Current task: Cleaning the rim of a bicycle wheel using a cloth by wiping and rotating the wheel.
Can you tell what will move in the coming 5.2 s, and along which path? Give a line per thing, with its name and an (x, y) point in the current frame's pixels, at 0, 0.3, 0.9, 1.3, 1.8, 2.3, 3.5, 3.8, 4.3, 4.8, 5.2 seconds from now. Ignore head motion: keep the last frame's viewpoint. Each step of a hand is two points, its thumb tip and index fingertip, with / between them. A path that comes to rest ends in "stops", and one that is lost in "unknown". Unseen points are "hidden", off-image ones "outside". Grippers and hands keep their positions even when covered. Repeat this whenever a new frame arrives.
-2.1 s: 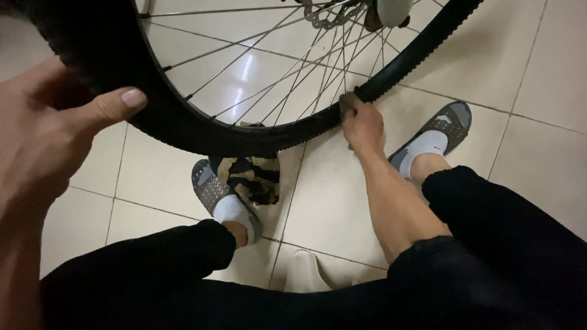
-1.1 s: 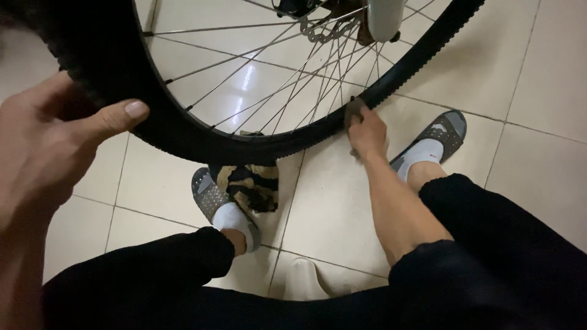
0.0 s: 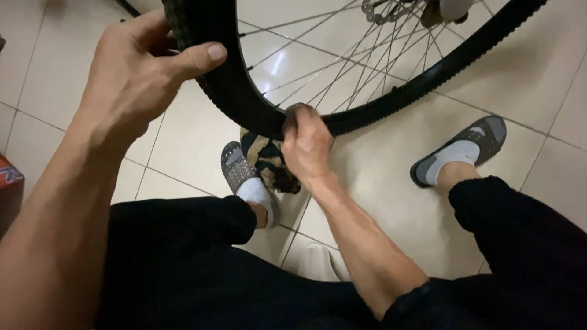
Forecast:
bicycle front wheel with black tire: (349, 50) (349, 53) (350, 50) (348, 42) (343, 36) (340, 41) (345, 49) (344, 50) (345, 56) (332, 52) (325, 50)
grey wiping cloth: (293, 116) (296, 113) (279, 117) (242, 83) (215, 49) (220, 35) (246, 103) (247, 111) (352, 130) (273, 123) (343, 125)
left hand: (217, 56)/(207, 35) (216, 60)/(208, 40) (216, 64)/(210, 45) (178, 29)/(206, 50) (167, 27)/(206, 40) (182, 37)/(215, 39) (181, 26)/(205, 55) (205, 66)/(198, 57) (222, 75)/(204, 38) (217, 73)/(202, 36) (213, 71)/(198, 41)
right hand: (292, 124)/(289, 111) (305, 134)/(296, 118) (283, 134)/(280, 116) (242, 114)/(238, 90) (230, 60)/(217, 4) (229, 48)/(219, 11) (255, 119)/(255, 87) (264, 135)/(251, 105) (354, 142)/(357, 125) (273, 141)/(269, 124) (353, 135)/(354, 116)

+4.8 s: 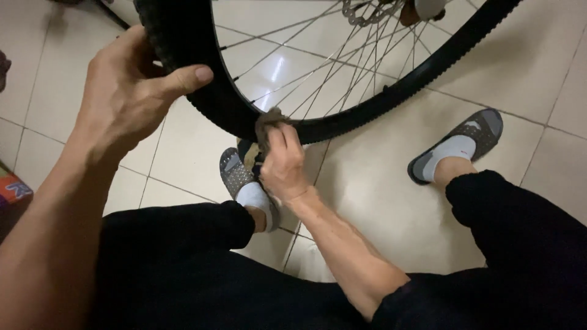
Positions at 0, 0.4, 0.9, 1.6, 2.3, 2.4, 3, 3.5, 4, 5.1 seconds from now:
bicycle front wheel with black tire: (321, 53) (314, 51) (318, 46) (320, 44) (316, 42) (317, 42) (313, 43) (308, 45) (318, 50) (338, 15)
grey wiping cloth: (269, 126) (344, 124) (341, 119) (408, 93) (384, 110) (400, 107) (343, 139) (347, 125) (272, 131) (222, 99)
left hand: (206, 81)/(190, 46) (203, 79)/(186, 50) (207, 79)/(190, 50) (210, 82)/(192, 53) (209, 85)/(194, 54) (207, 84)/(192, 57) (208, 82)/(198, 52) (210, 83)/(197, 52) (207, 81)/(193, 54) (148, 42)/(186, 46)
right hand: (270, 144)/(265, 127) (354, 134)/(355, 114) (341, 136)/(345, 120) (415, 96)/(430, 83) (395, 111)/(396, 102) (410, 105)/(423, 95) (346, 137)/(357, 134) (347, 142)/(351, 124) (270, 136)/(271, 125) (240, 111)/(216, 88)

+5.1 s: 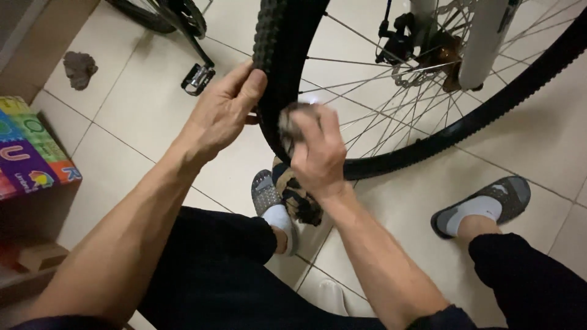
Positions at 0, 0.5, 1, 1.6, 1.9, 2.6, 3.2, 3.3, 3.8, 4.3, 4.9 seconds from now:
bicycle front wheel with black tire: (404, 78) (406, 71) (400, 79) (394, 90) (391, 91) (385, 92) (386, 86) (385, 87) (385, 87) (390, 98) (392, 108)
grey wiping cloth: (292, 124) (286, 101) (293, 71) (297, 134) (304, 158) (407, 156) (408, 155) (423, 151) (402, 153) (375, 161) (340, 157)
left hand: (260, 75)/(275, 80) (257, 75)/(267, 59) (262, 75)/(275, 58) (265, 76)/(278, 55) (283, 110)/(271, 58) (287, 109)/(282, 72) (291, 111)/(285, 68) (291, 110)/(283, 67) (289, 110)/(283, 72) (289, 111)/(282, 67) (287, 114)/(278, 66)
right hand: (302, 135)/(291, 115) (300, 119)/(287, 90) (303, 80)/(300, 60) (305, 143)/(309, 121) (308, 167)/(303, 152) (409, 159)/(422, 152) (409, 161)/(414, 153) (428, 151)/(438, 145) (398, 164)/(399, 157) (380, 171)/(378, 158) (346, 173)/(342, 158)

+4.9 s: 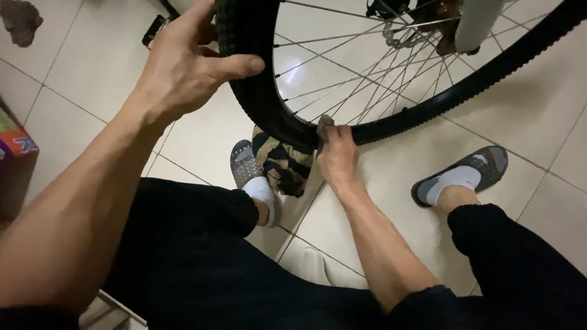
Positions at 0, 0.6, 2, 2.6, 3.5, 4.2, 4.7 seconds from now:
bicycle front wheel with black tire: (385, 62) (390, 58) (383, 48) (391, 46) (401, 47) (390, 60) (381, 56)
grey wiping cloth: (325, 127) (286, 122) (273, 65) (284, 50) (284, 29) (316, 121) (369, 133)
left hand: (262, 70)/(248, 8) (265, 72)/(249, 12) (259, 84)/(246, 4) (257, 81)/outside (259, 79)/(252, 10) (262, 71)/(252, 22) (258, 75)/(255, 23)
right hand: (331, 145)/(326, 128) (296, 125)/(288, 106) (277, 63)/(275, 42) (296, 3)/outside outside (326, 145)/(318, 134) (379, 143)/(376, 134)

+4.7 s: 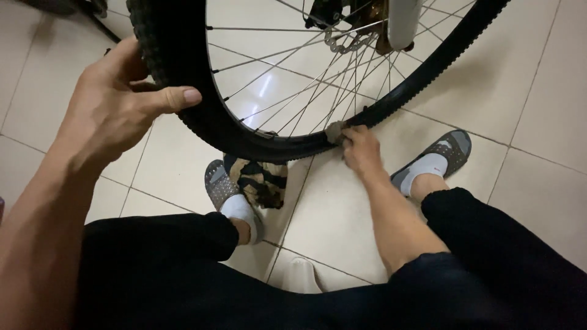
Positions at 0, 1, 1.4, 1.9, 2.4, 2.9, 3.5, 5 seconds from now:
bicycle front wheel with black tire: (312, 66) (319, 57) (318, 54) (320, 56) (316, 53) (330, 39) (336, 15) (324, 41)
grey wiping cloth: (336, 133) (346, 129) (336, 130) (354, 155) outside outside outside (364, 13)
left hand: (195, 102)/(183, 53) (202, 102)/(189, 50) (199, 99)/(185, 46) (201, 105)/(189, 52) (196, 108)/(181, 55) (197, 100)/(169, 45) (227, 146)/(215, 124) (206, 123)/(184, 94)
right hand: (347, 141)/(343, 133) (348, 143)/(343, 133) (331, 147)/(324, 137) (357, 141)/(363, 136) outside outside outside outside

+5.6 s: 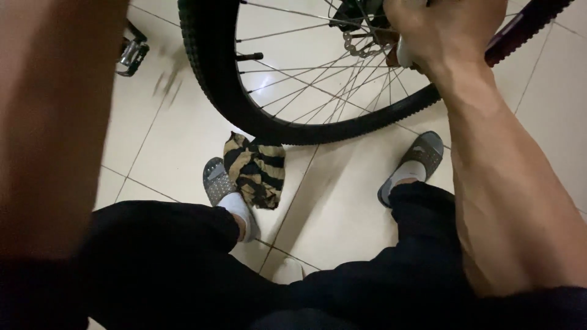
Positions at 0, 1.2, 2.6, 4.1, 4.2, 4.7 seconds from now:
grey wiping cloth: (393, 48) (450, 47) (263, 57) (277, 96) (276, 103) (273, 102)
left hand: (238, 42)/(216, 1) (230, 58)/(217, 18) (229, 50)/(228, 10) (238, 62)/(227, 11) stops
right hand: outside (453, 47)/(473, 24) (263, 55)/(262, 43) (272, 97)/(288, 75) (275, 104)/(279, 95) (270, 98)/(275, 95)

